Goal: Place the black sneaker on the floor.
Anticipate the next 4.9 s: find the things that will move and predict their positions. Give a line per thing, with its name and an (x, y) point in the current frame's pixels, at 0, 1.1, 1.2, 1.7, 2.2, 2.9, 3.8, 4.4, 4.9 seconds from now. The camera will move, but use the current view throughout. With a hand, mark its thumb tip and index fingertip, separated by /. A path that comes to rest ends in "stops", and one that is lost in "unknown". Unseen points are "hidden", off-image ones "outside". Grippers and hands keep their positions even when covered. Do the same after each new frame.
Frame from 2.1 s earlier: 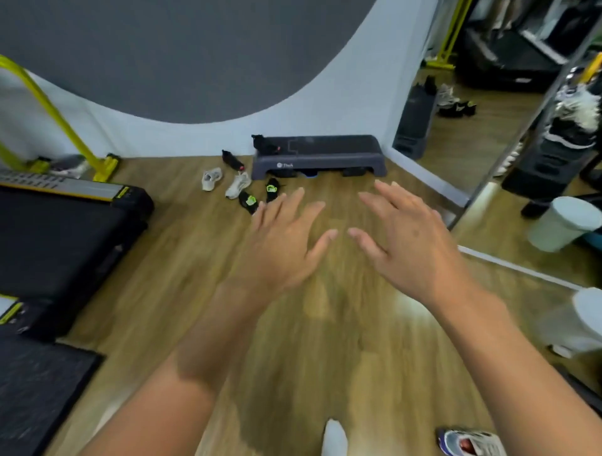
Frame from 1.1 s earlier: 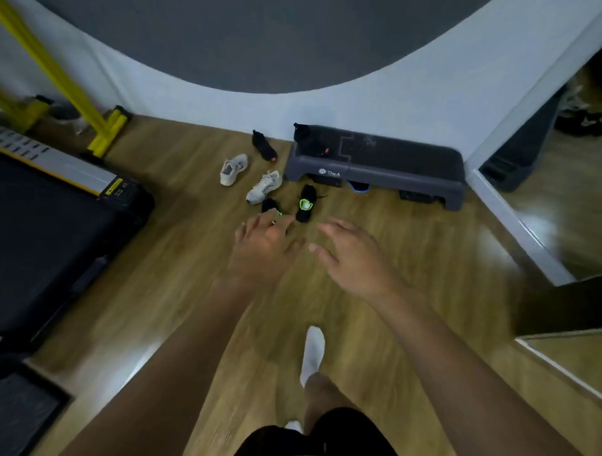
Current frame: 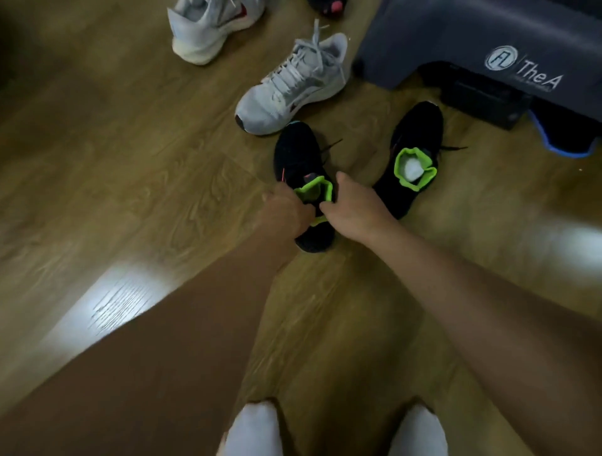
black sneaker with green collar: (306, 183) (304, 176) (304, 176) (304, 176) (304, 205) (330, 239) hidden hidden hidden
black sneaker with green collar: (412, 160) (408, 164) (409, 164) (366, 210) (339, 223) (393, 260) hidden hidden hidden
left hand: (307, 206)/(286, 196) (406, 155)/(398, 157) (401, 167)/(392, 161) (360, 236)/(353, 204) (307, 191)/(301, 146) (302, 243)/(303, 231) unknown
right hand: (320, 203)/(331, 182) (424, 167)/(438, 136) (413, 182)/(425, 160) (374, 239)/(383, 205) (345, 240)/(356, 205) (432, 263)/(421, 236) unknown

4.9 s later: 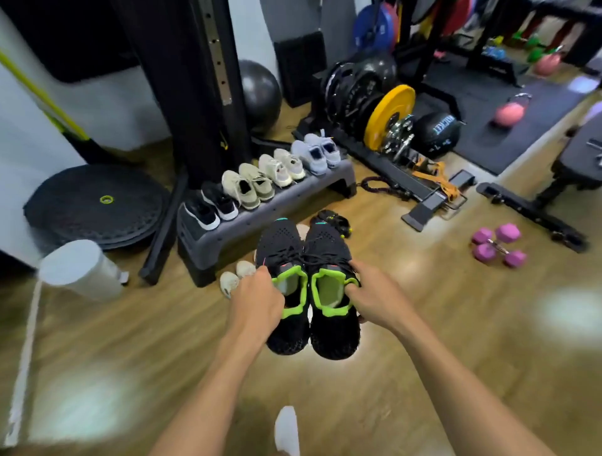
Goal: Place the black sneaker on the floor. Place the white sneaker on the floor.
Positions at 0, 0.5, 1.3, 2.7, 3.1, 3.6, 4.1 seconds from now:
black sneaker with green collar: (283, 285) (386, 143) (375, 137) (359, 195) (394, 166) stops
black sneaker with green collar: (331, 288) (399, 188) (386, 164) (362, 206) (364, 170) hidden hidden
left hand: (261, 287)/(264, 279) (353, 180)/(353, 178) (367, 170)/(360, 160) (359, 219)/(351, 213) (365, 184)/(355, 178) (391, 120)/(375, 118) (457, 52)/(437, 38)
right hand: (350, 284)/(343, 264) (408, 183)/(410, 175) (398, 162)/(391, 156) (372, 206)/(363, 200) (369, 180)/(358, 174) (394, 113)/(379, 108) (466, 48)/(437, 43)

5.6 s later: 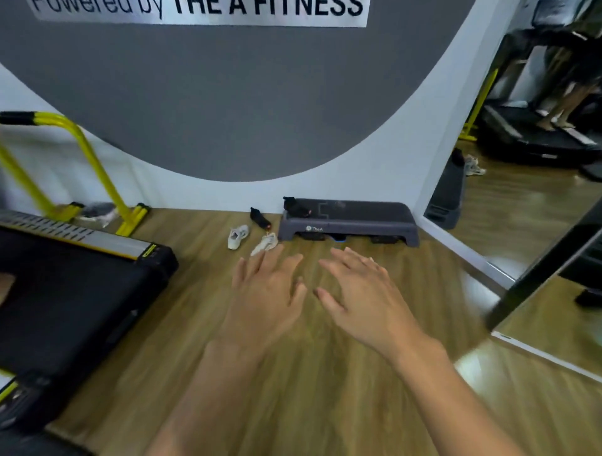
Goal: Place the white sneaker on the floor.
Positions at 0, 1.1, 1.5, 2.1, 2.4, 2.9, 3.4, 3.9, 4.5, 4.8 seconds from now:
white sneaker with red logo: (265, 244) (265, 244) (265, 244) (265, 244) (267, 243) (263, 244) (256, 242) (254, 241) stops
left hand: (303, 280)/(302, 255) (258, 159)/(257, 163) (255, 178)/(254, 176) (259, 234)/(255, 231) (266, 252)/(259, 243) (259, 241)/(263, 234) (241, 238)/(236, 229) (244, 238)/(236, 233) (241, 245)/(238, 247) (239, 244)/(238, 247)
right hand: (315, 285)/(316, 254) (262, 165)/(263, 159) (261, 179)/(261, 175) (266, 236)/(262, 233) (264, 243)/(267, 245) (258, 240)/(262, 238) (251, 237)/(260, 233) (248, 235)/(255, 229) (254, 243)/(254, 243) (253, 241)/(253, 241)

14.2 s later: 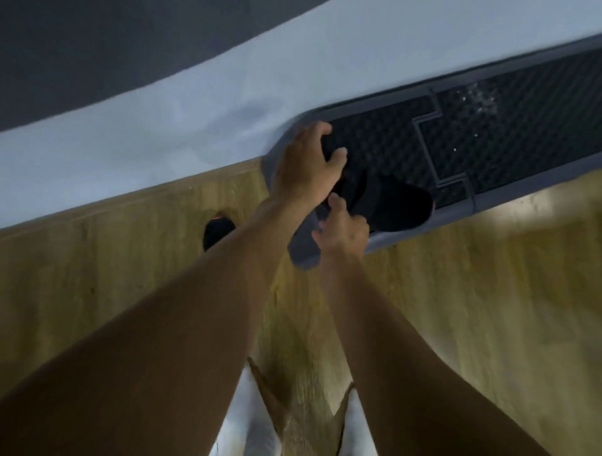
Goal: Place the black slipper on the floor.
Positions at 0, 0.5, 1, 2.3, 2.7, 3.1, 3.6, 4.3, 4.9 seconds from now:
black slipper with pink accents: (219, 233) (219, 233) (219, 233) (225, 288) hidden hidden hidden hidden hidden
black slipper with pink accents: (372, 196) (319, 204) (262, 241) (278, 254) outside hidden hidden hidden hidden
left hand: (338, 145)/(328, 127) (286, 235)/(285, 235) (240, 279)/(244, 270) (213, 322)/(208, 319) unknown
right hand: (331, 198)/(335, 210) (318, 244)/(334, 226) (274, 268)/(278, 255) (306, 290)/(304, 264) unknown

